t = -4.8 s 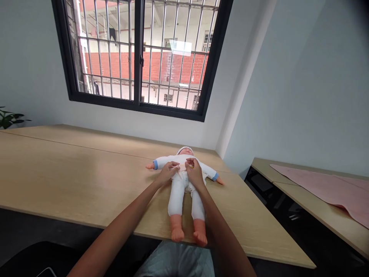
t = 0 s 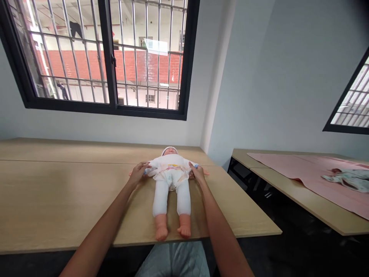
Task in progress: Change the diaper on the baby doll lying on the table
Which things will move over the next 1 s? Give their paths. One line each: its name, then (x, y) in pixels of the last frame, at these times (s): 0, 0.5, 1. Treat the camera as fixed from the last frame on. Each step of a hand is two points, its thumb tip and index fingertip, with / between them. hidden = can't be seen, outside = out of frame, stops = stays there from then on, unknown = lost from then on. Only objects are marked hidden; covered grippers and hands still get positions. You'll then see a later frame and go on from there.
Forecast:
left hand: (150, 165)/(151, 164) (147, 164)/(150, 165) (143, 163)/(148, 166)

